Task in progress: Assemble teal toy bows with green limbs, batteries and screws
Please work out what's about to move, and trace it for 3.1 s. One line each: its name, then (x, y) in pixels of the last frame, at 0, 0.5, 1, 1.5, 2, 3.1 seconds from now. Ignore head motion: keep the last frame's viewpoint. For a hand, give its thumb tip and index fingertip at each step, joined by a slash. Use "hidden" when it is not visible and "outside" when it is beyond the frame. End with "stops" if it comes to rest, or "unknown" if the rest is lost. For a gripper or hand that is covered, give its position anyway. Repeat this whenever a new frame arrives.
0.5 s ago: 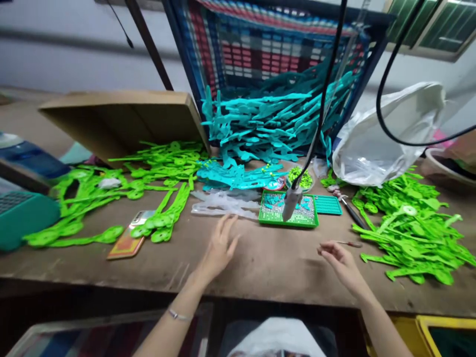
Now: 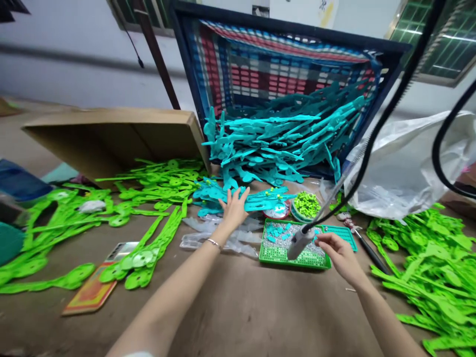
right hand: (319, 241)/(317, 238) (320, 239)/(315, 237) (342, 258)/(338, 256) (377, 211)/(393, 189) (369, 191)/(388, 180) outside

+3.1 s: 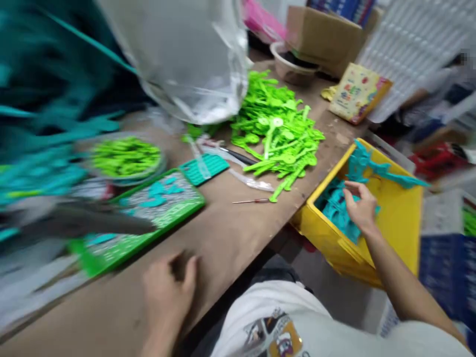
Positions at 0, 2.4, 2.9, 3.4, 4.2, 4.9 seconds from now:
teal bow half with LED wiring: hidden hidden (345, 190) (303, 195) (184, 265) (186, 260)

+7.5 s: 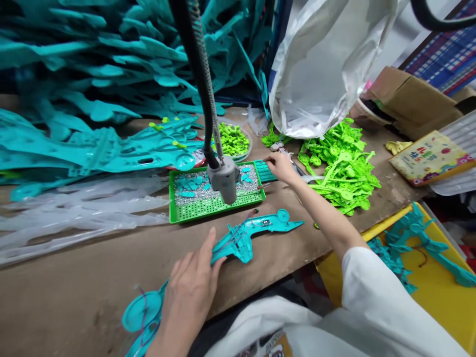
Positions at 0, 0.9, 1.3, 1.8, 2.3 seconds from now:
left hand: (224, 256)/(215, 230) (225, 259)/(216, 232) (222, 259)/(213, 234) (229, 260)/(218, 232) (254, 235)/(255, 239)
right hand: (270, 163)/(265, 162) (268, 224)/(264, 223) (264, 230)/(260, 227) (263, 211)/(255, 212) (261, 238)/(257, 221)

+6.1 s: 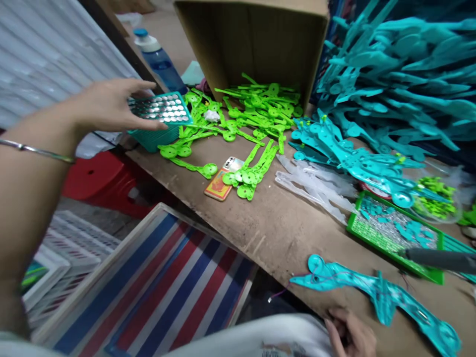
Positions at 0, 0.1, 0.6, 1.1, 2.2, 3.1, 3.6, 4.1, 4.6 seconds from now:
teal bow half with LED wiring: (382, 295) (382, 295) (382, 295) (382, 295) (382, 295) (378, 285) (414, 313) stops
teal tray filled with button batteries: (161, 109) (185, 112) (412, 172) outside (473, 258) (469, 257) stops
left hand: (172, 126)/(156, 89) (194, 134)/(185, 93) (400, 191)/(417, 146) outside (461, 269)/outside (343, 267)/(340, 250) (437, 316)/(431, 299) (421, 307)/(417, 296) (435, 322)/(430, 313)
right hand: (330, 325)/(330, 317) (330, 324)/(329, 316) outside/(345, 350) outside outside (410, 276)/(398, 265) (444, 317)/(435, 304) (431, 318)/(454, 306) (445, 335)/(457, 317)

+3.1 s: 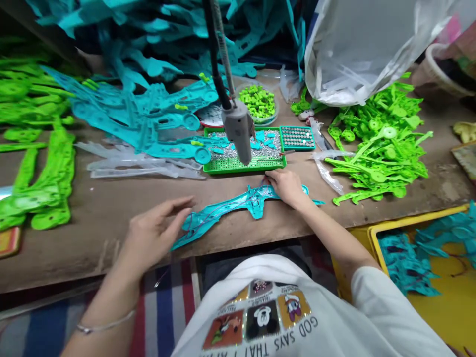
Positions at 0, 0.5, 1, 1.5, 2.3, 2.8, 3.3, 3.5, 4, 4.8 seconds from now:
left hand: (192, 213)/(193, 201) (260, 194)/(264, 184) (258, 195)/(263, 189) (264, 198)/(269, 194) (257, 207)/(260, 187) (182, 246)/(175, 237) (187, 244)/(181, 232) (184, 245)/(166, 226) (166, 211)/(177, 190) (229, 211)/(183, 188)
right hand: (271, 177)/(266, 175) (267, 191)/(257, 187) (260, 198)/(271, 179) (267, 202)/(273, 184) (274, 193)/(277, 181) (268, 194)/(262, 189) (202, 220)/(197, 222) (190, 226)/(183, 228) (199, 207)/(201, 200) (191, 198)/(192, 187)

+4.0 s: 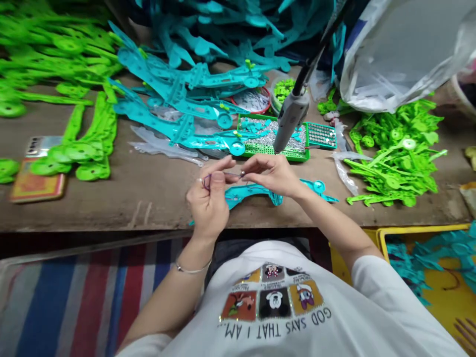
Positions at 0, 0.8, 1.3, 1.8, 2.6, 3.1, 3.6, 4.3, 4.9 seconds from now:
left hand: (220, 174)/(227, 159) (255, 191)/(219, 162) (222, 152)/(243, 141) (215, 159)/(241, 158) (321, 259)/(340, 252) (291, 241)/(316, 235) (311, 228)/(321, 222) (282, 205)/(285, 202) (277, 201)/(278, 196)
right hand: (242, 178)/(242, 172) (242, 167)/(240, 159) (268, 153)/(267, 149) (460, 153)/(465, 161) (461, 145)/(416, 143) outside/(475, 152) (363, 205)/(355, 201) (295, 205)/(285, 199) (295, 198)/(287, 197)

